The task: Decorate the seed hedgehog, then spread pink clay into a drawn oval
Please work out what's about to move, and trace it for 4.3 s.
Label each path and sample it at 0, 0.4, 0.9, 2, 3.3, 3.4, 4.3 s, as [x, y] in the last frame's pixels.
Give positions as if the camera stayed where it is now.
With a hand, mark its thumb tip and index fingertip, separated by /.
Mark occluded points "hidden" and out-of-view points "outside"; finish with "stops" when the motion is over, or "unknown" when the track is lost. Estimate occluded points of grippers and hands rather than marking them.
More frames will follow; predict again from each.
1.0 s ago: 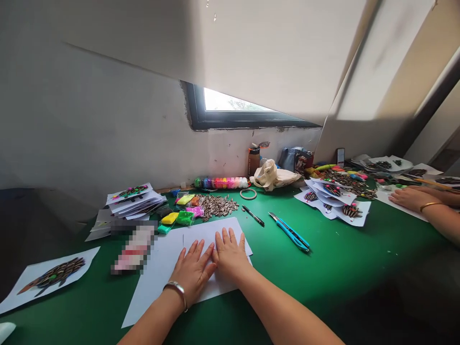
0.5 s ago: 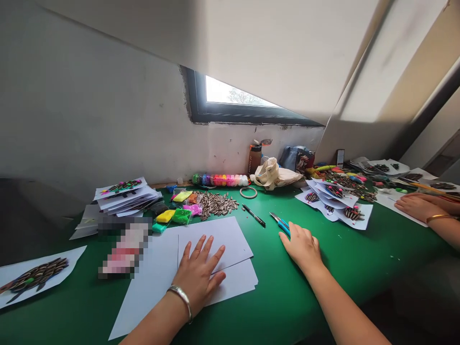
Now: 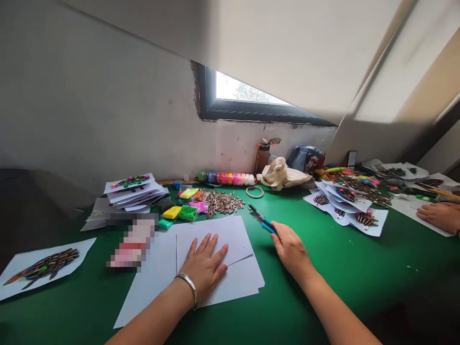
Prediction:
blue utility knife: [268, 227] [266, 242] [264, 246] [273, 260] [265, 264] [264, 264] [258, 269]
right hand: [276, 234]/[274, 223] [273, 247]/[266, 235] [268, 251]/[259, 240] [280, 264]/[267, 254] [273, 271]/[261, 259] [273, 272]/[260, 260] [266, 275]/[253, 263]

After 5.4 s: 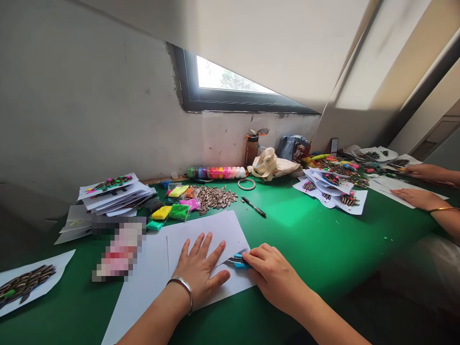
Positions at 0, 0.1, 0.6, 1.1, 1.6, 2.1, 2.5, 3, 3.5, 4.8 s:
blue utility knife: [246, 263] [246, 264] [242, 266] [231, 267] [223, 272] [216, 277] [208, 281] [197, 289] [246, 303] [287, 231]
left hand: [228, 272]/[225, 243] [228, 272]/[225, 243] [227, 268]/[225, 243] [222, 253]/[224, 242] unknown
right hand: [255, 267]/[241, 260] [254, 268]/[241, 260] [249, 269]/[237, 263] [241, 272]/[230, 265] [235, 278]/[222, 268] [228, 284]/[214, 274] [221, 289]/[209, 280] [210, 298]/[200, 288] [263, 304]/[248, 300] [224, 248]/[221, 237]

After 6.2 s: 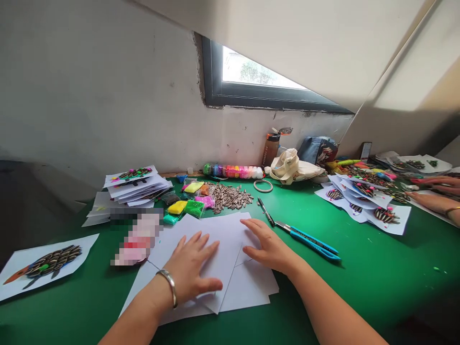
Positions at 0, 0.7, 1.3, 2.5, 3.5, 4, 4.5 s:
folded white paper: [205, 254] [201, 252] [205, 248] [199, 247] [196, 255] [197, 248] [221, 234]
white paper half-sheet: [224, 230] [226, 238] [233, 240] [229, 260] stops
left hand: [219, 281]/[218, 241] [226, 309]/[229, 252] [241, 281]/[233, 243] [249, 302]/[242, 258] [245, 298]/[239, 266] [233, 269]/[235, 273] [230, 283]/[223, 236]
right hand: [248, 249]/[241, 221] [251, 289]/[244, 246] [249, 265]/[249, 237] [219, 218]/[211, 218] [229, 228]/[226, 225] [233, 232]/[225, 219] [255, 220]/[244, 209]

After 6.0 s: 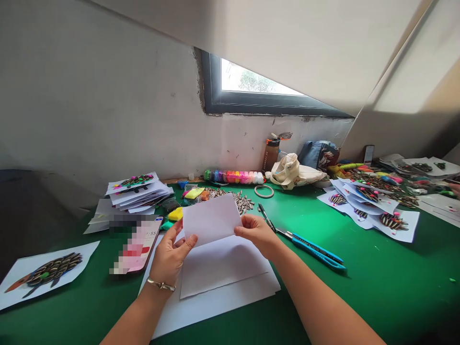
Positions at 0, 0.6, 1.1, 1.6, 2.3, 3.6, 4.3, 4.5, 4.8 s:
folded white paper: [211, 220] [214, 234] [219, 243] [217, 244] [218, 247] [224, 247] [228, 254] [233, 241] [223, 225]
left hand: [197, 232]/[187, 221] [199, 234]/[199, 234] [201, 236]/[199, 246] [198, 235]/[195, 247] [199, 234]/[197, 236] [200, 234]/[200, 249] [228, 242]/[224, 246] [227, 228]/[223, 231] [214, 220]/[212, 222]
right hand: [235, 230]/[237, 230] [237, 220]/[231, 225] [237, 220]/[233, 226] [237, 222]/[235, 228] [237, 221]/[235, 227] [241, 216]/[243, 227] [241, 218]/[243, 229] [253, 208]/[248, 210] [235, 224]/[226, 220]

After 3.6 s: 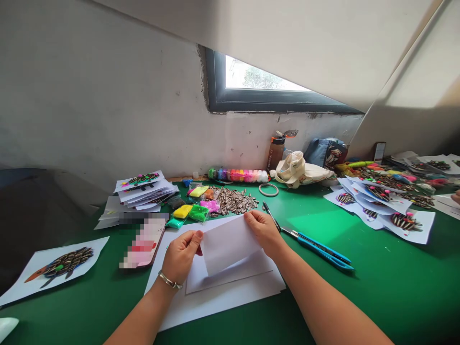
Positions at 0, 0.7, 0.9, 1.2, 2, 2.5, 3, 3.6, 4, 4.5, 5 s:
folded white paper: [229, 244] [233, 251] [237, 239] [228, 222] [222, 222] [223, 222] [227, 226] [231, 232] [233, 233] [222, 226] [217, 224]
left hand: [205, 231]/[205, 245] [232, 239]/[229, 243] [232, 226]/[227, 229] [219, 217]/[216, 220] [207, 219]/[205, 224] [206, 219]/[206, 222] [212, 222]/[212, 225] [216, 225]/[216, 229] [218, 225]/[218, 230] [207, 220]/[207, 225] [202, 219]/[202, 223]
right hand: [245, 214]/[247, 224] [246, 215]/[248, 227] [257, 206]/[253, 208] [239, 222]/[230, 218] [223, 249]/[219, 255] [228, 250]/[229, 261] [237, 222]/[231, 227] [240, 219]/[234, 220] [254, 207]/[256, 214] [232, 222]/[234, 236] [220, 244]/[225, 256]

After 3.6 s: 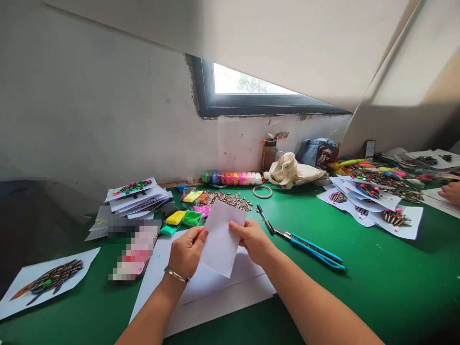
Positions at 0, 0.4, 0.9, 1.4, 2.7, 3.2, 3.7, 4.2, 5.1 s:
blue utility knife: [313, 249] [313, 249] [313, 249] [313, 249] [313, 249] [313, 249] [313, 249] [300, 242] [264, 258]
folded white paper: [222, 238] [224, 238] [214, 232] [209, 230] [218, 248] stops
left hand: [207, 231]/[208, 235] [209, 232]/[210, 237] [198, 227]/[199, 231] [193, 226]/[195, 230] [206, 234]/[206, 240] [189, 225]/[189, 233] [230, 261]/[233, 243] stops
right hand: [230, 224]/[226, 225] [245, 211]/[248, 219] [223, 228]/[225, 241] [211, 251]/[216, 263] [240, 219]/[247, 229] [241, 234]/[249, 239] [247, 232]/[253, 240] [299, 245]/[297, 236] [269, 261]/[255, 252]

